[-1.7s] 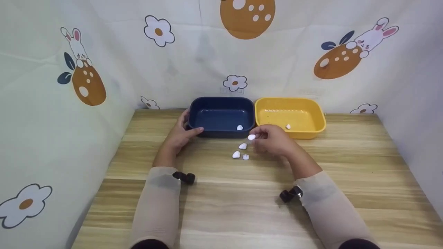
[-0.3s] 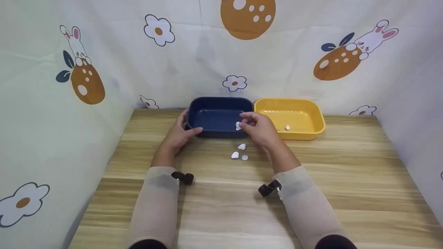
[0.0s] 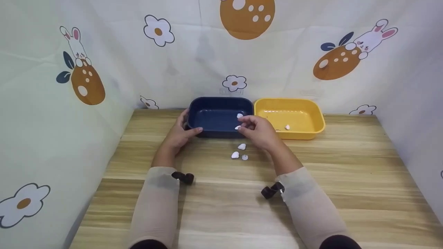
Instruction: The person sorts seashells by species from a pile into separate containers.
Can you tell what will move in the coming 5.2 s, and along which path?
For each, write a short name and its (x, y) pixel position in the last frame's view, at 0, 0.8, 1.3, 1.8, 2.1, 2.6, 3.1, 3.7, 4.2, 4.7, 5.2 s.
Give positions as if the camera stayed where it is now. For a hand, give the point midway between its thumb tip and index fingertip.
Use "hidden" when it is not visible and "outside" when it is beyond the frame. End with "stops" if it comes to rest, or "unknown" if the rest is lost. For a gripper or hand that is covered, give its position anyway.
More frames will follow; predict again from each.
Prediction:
small round white shell: (245, 158) (245, 158) (245, 158) (244, 157) (243, 158) (243, 159) (245, 150) (267, 126) (288, 115) (292, 112) hidden
right hand: (235, 127) (237, 144) (241, 156) (241, 161) (241, 162) (241, 163) (244, 155) (264, 130) (284, 118) (288, 115) (284, 115)

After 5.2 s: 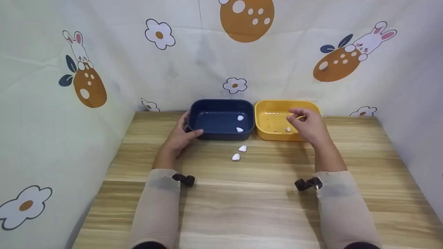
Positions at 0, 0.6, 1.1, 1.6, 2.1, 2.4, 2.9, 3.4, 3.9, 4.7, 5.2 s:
white clam shell: (236, 158) (236, 158) (236, 158) (236, 158) (236, 158) (236, 158) (236, 157) (235, 157) (235, 151) (233, 128) (228, 120)
right hand: (284, 117) (255, 127) (236, 130) (233, 136) (234, 143) (232, 148) (233, 159) (233, 161) (232, 156) (230, 133) (226, 124)

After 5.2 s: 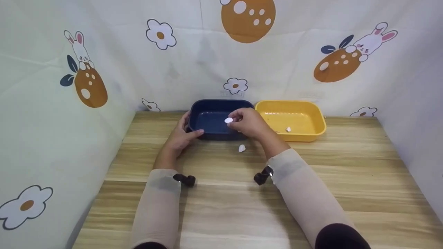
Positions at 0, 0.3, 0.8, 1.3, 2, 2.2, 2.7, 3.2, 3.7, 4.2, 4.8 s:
white clam shell: (228, 120) (227, 122) (231, 131) stops
right hand: (226, 125) (226, 123) (231, 130) (238, 138) (241, 151) (241, 152) (240, 153) (239, 154) (239, 154) (239, 153) (239, 147)

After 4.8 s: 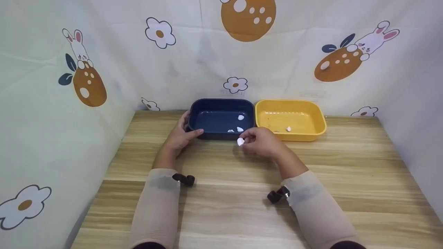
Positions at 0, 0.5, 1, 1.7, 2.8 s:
white clam shell: (240, 142) (238, 130) (234, 121) (231, 128) (231, 128)
right hand: (239, 147) (235, 134) (232, 124) (238, 126) (266, 123)

